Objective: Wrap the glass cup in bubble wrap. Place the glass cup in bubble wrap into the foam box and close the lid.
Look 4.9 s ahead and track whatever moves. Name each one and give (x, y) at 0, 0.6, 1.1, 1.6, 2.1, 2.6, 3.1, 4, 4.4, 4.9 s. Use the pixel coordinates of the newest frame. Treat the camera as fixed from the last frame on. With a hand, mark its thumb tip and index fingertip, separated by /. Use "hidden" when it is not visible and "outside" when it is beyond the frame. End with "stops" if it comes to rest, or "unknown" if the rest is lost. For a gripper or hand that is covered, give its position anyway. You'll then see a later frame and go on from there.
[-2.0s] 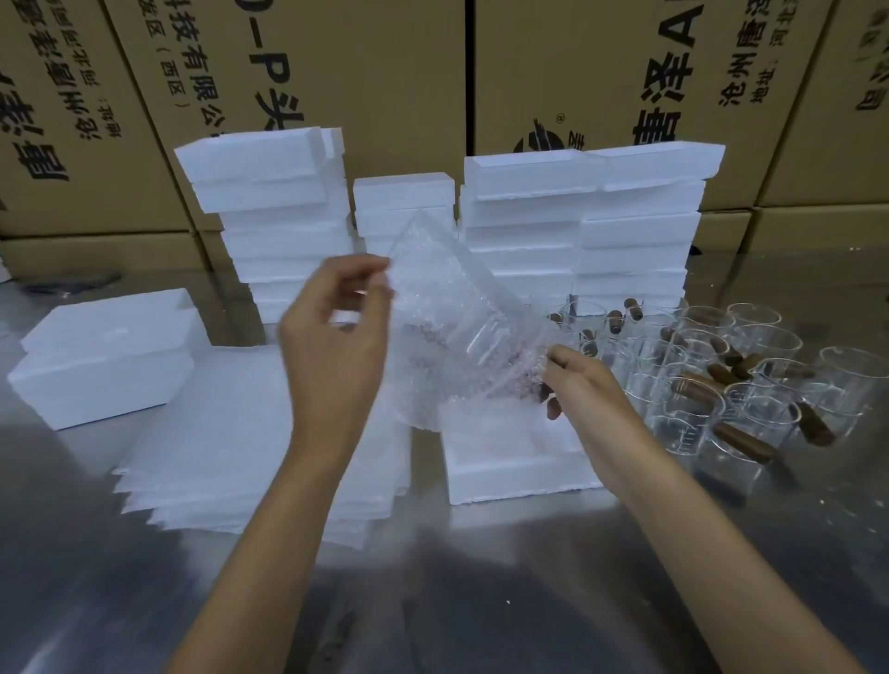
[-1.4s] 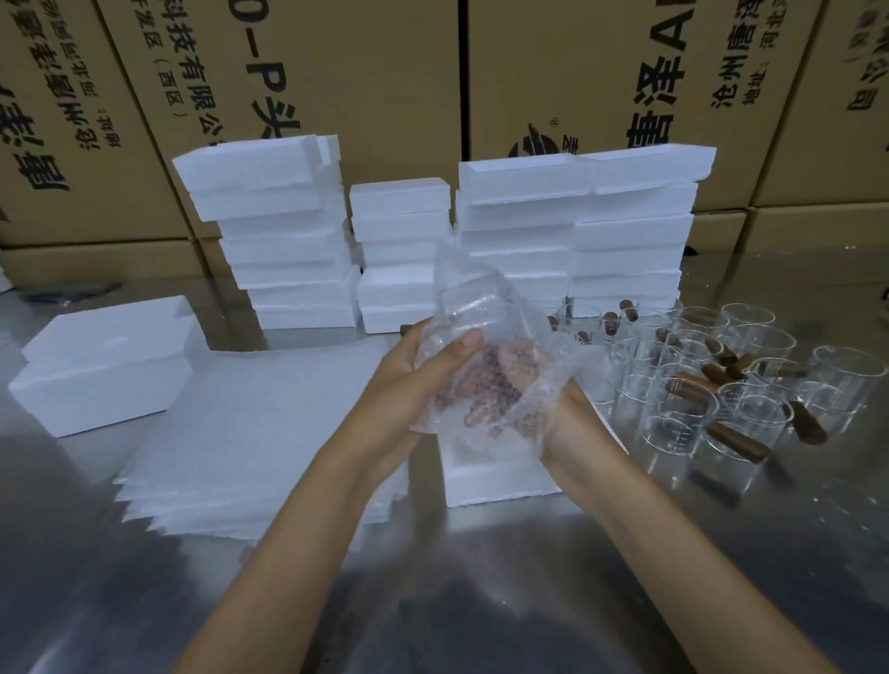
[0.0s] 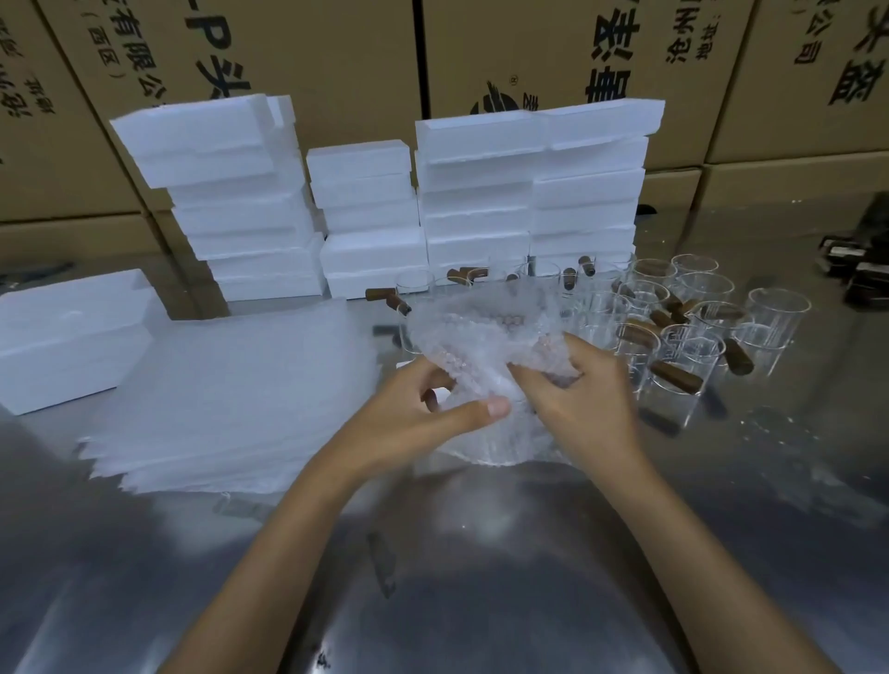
glass cup with wooden handle: (486, 403) (486, 423) (487, 429) (488, 429) (455, 345) (453, 363) (451, 366) (451, 366) hidden hidden
bubble wrap sheet: (489, 372) (491, 401) (490, 426) (498, 426) (461, 342) (457, 363) (453, 365) (453, 365) hidden hidden
white foam lid: (481, 135) (481, 135) (481, 135) (481, 135) (481, 135) (481, 135) (481, 135) (479, 86) (471, 326) (473, 349)
left hand: (510, 400)/(498, 363) (493, 420)/(473, 388) (473, 432)/(473, 451) (519, 464)/(479, 445) (463, 353)/(461, 299) (455, 375)/(475, 340) (465, 235)/(454, 181) (424, 116)/(403, 78) (405, 297)/(409, 323) (404, 328)/(400, 331)
right hand: (507, 361)/(509, 347) (523, 401)/(519, 384) (525, 420)/(501, 404) (566, 375)/(531, 357) (527, 393)/(546, 385) (530, 394)/(547, 387) (544, 339)/(546, 343) (562, 328)/(549, 335) (604, 315)/(560, 322) (537, 335)/(540, 299)

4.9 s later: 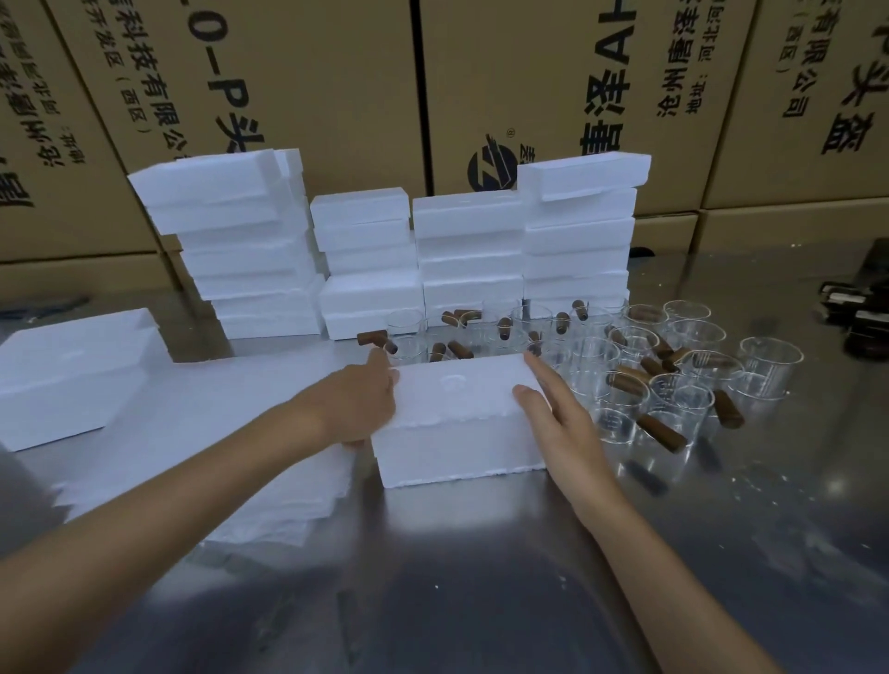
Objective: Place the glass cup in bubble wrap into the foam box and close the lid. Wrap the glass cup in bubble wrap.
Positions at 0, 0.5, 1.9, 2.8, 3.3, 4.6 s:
white foam box base: (463, 456) (473, 437) (71, 378) (60, 368) stops
white foam lid: (458, 396) (473, 386) (55, 330) (50, 321) stops
white foam box base: (371, 292) (371, 292) (371, 292) (371, 292) (380, 286) (402, 445)
left hand: (390, 374)/(387, 375) (424, 368)/(387, 318) (125, 356)/(36, 307) (338, 307)/(339, 272) (360, 305)/(368, 287) (294, 330)/(309, 320)
right hand: (520, 384)/(523, 348) (533, 394)/(542, 355) (495, 366)/(486, 381) (480, 392)/(460, 405) (488, 387)/(466, 401) (528, 377)/(521, 369)

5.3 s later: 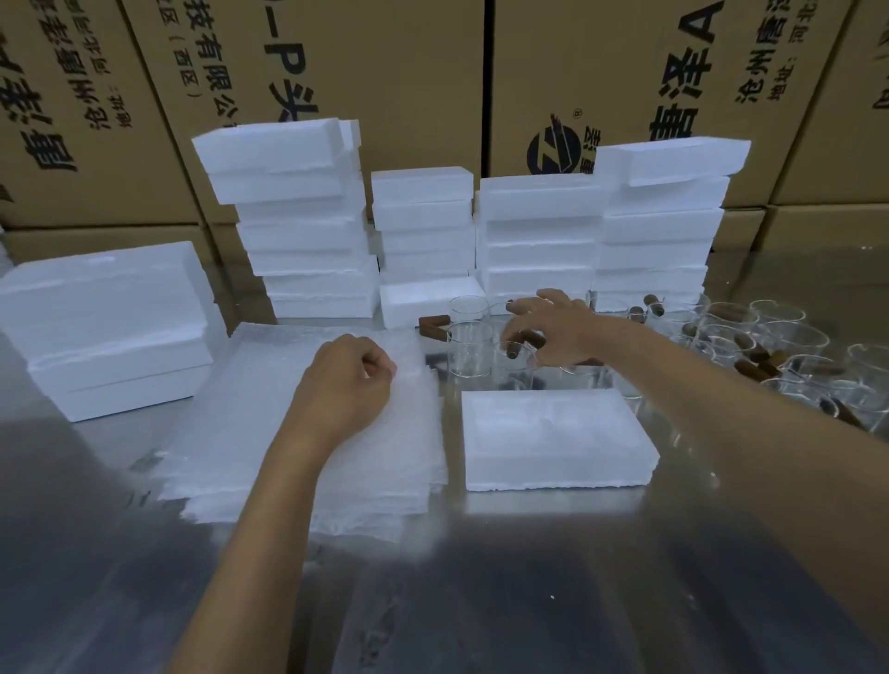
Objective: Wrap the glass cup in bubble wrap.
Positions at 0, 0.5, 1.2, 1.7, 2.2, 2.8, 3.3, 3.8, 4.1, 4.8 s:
glass cup with wooden handle: (515, 360) (504, 298) (480, 355) (489, 334) (519, 331) (415, 327) (528, 378) (580, 477) (578, 494) (560, 506)
bubble wrap sheet: (299, 410) (371, 398) (389, 339) (479, 327) (566, 353) (453, 311) (584, 337) (594, 455) (589, 463) (567, 490)
left hand: (382, 361)/(392, 372) (391, 329)/(407, 347) (509, 348)/(519, 357) (398, 284)/(359, 244) (490, 329)/(474, 294) (429, 310)/(400, 284) (545, 384)/(515, 331) (583, 485)/(587, 436) (577, 479)/(575, 450) (579, 503)/(558, 512)
right hand: (536, 359)/(500, 349) (540, 306)/(534, 302) (509, 366)/(492, 386) (516, 376)/(501, 353) unknown

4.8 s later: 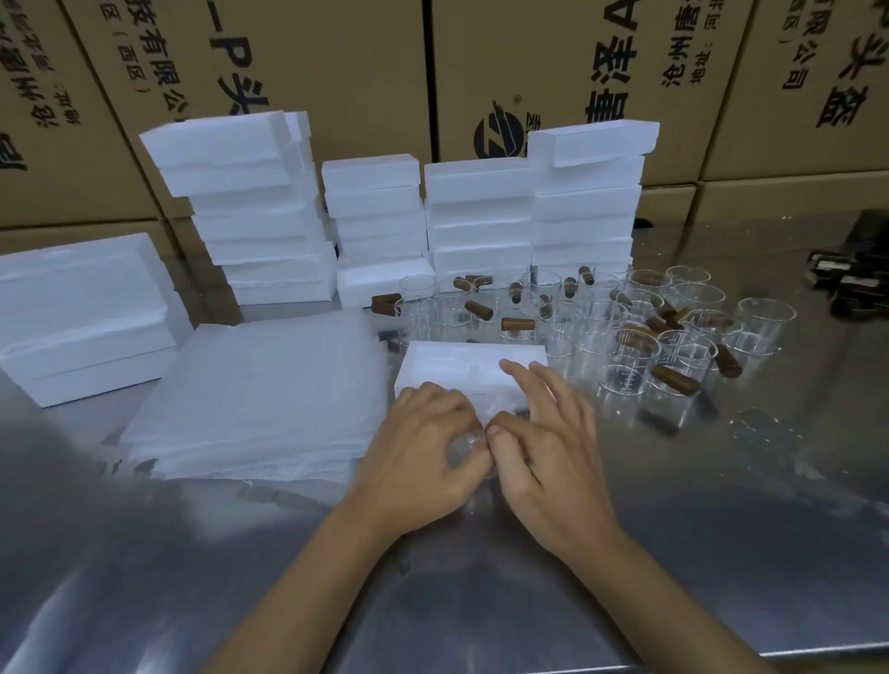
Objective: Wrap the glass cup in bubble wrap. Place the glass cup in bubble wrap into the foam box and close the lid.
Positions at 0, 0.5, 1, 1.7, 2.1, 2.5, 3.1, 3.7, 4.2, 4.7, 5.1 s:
white foam box base: (83, 329) (83, 329) (83, 329) (83, 329) (83, 329) (83, 329) (83, 329) (83, 329) (83, 329) (83, 329) (103, 324)
white foam box base: (469, 378) (469, 378) (469, 378) (469, 378) (469, 378) (469, 378) (469, 378) (469, 378) (474, 340) (327, 316) (94, 397)
glass cup with wooden handle: (475, 438) (469, 368) (454, 355) (446, 358) (446, 358) (446, 358) hidden hidden hidden hidden hidden
bubble wrap sheet: (479, 424) (479, 361) (460, 354) (449, 358) (449, 358) (449, 358) hidden hidden hidden hidden hidden
white foam lid: (479, 179) (479, 179) (479, 179) (479, 179) (496, 175) (479, 158) (491, 335) (482, 341) (465, 289) (311, 259) (77, 356)
closed white foam box: (97, 370) (97, 370) (97, 370) (97, 370) (97, 370) (97, 370) (97, 370) (97, 370) (97, 370) (97, 370) (183, 361)
left hand: (488, 433)/(476, 445) (486, 392)/(465, 345) (452, 369)/(476, 322) (409, 251)/(412, 230) (460, 213)/(455, 158) (435, 183)/(436, 155) (449, 364)/(460, 306) (462, 381)/(449, 330) (452, 364)/(456, 274) (341, 352)/(344, 241) (145, 396)/(99, 328)
right hand: (499, 428)/(481, 453) (580, 382)/(569, 353) (519, 396)/(518, 392) (535, 340)/(525, 345) (549, 335)/(532, 340) (547, 336)/(534, 345) (584, 336)/(553, 341) (520, 340)/(536, 327) (519, 284)/(532, 278) (383, 242)/(401, 254) (476, 311)/(481, 319)

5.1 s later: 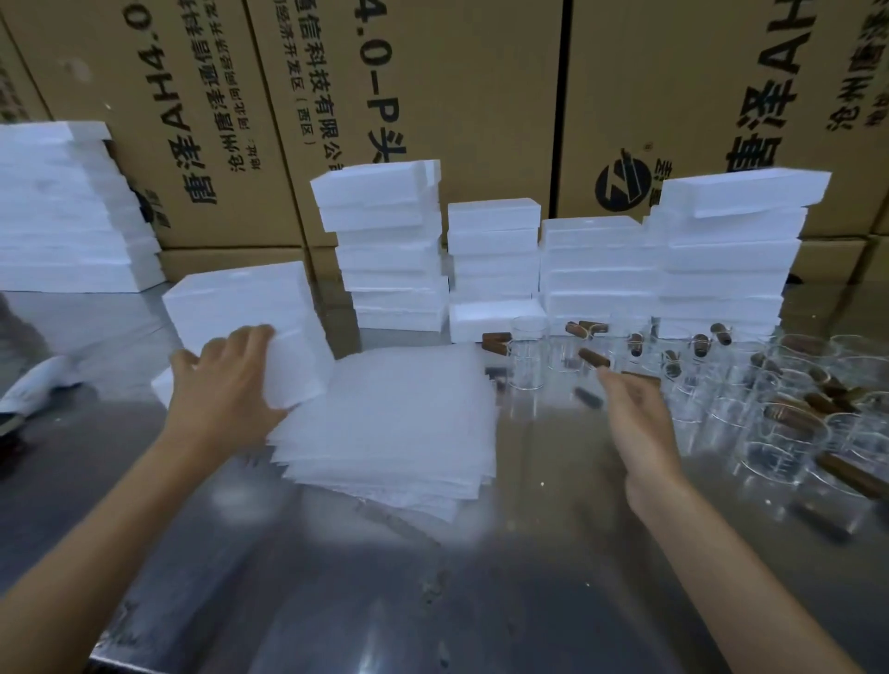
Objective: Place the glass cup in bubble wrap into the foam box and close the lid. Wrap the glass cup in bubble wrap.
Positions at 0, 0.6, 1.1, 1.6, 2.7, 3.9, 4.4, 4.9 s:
white foam box base: (254, 333) (257, 311) (273, 292) stops
white foam lid: (242, 299) (248, 281) (265, 267) stops
white foam box base: (257, 400) (250, 372) (260, 349) stops
white foam lid: (250, 364) (244, 342) (255, 323) stops
white foam box base: (497, 320) (497, 320) (497, 320) (497, 320) (547, 297) (607, 442) stops
glass cup with wooden handle: (689, 395) (689, 395) (689, 395) (689, 395) (689, 395) (684, 389) (691, 383) (555, 325)
bubble wrap sheet: (393, 413) (393, 413) (393, 413) (393, 413) (393, 413) (409, 408) (416, 400) (412, 407)
closed white foam box: (308, 372) (298, 351) (315, 316) hidden (324, 313) stops
left hand: (288, 403)/(264, 340) (247, 387)/(263, 340) (262, 360)/(271, 321) (385, 298)/(408, 295) (497, 311)/(494, 304) (474, 394)/(441, 392) (446, 348)/(460, 362) (466, 362)/(482, 369)
right hand: (602, 364)/(603, 372) (607, 383)/(604, 392) (606, 387)/(598, 392) (605, 396)/(593, 400) (649, 388)/(633, 389) (617, 361)/(630, 377) (658, 380)/(671, 406) (609, 338)/(574, 331)

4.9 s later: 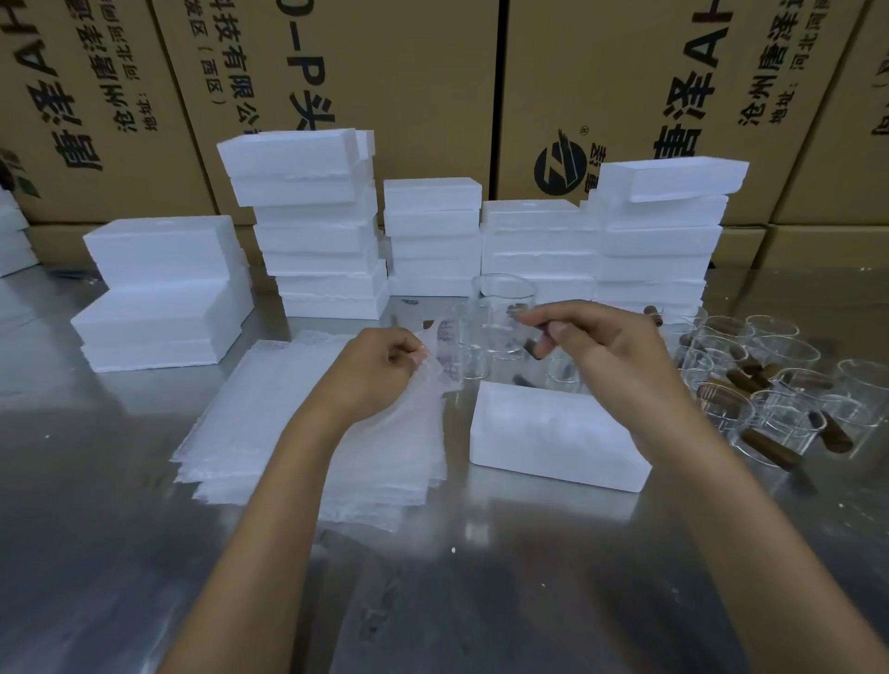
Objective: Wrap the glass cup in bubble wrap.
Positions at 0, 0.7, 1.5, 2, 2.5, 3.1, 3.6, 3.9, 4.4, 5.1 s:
glass cup with wooden handle: (503, 311) (449, 338) (451, 347) (468, 328) (480, 332) (445, 316) (557, 418) (548, 457) (533, 459) (532, 478)
bubble wrap sheet: (347, 410) (393, 314) (437, 355) (447, 329) (498, 369) (474, 294) (581, 393) (552, 427) (527, 443) (525, 467)
left hand: (409, 353)/(426, 359) (444, 320)/(470, 313) (494, 337)/(432, 270) (401, 270)/(366, 239) (466, 304)/(462, 296) (445, 294)/(445, 280) (593, 486)/(565, 376) (581, 507)/(575, 424) (539, 467)/(533, 426) (571, 506)/(551, 488)
right hand: (560, 324)/(525, 318) (509, 340)/(479, 332) (485, 380)/(457, 378) (510, 382)/(492, 350) (517, 402)/(516, 394) (533, 388)/(534, 365) (596, 389)/(603, 388) (582, 441)/(589, 436) (558, 500)/(545, 476) (581, 486)/(543, 495)

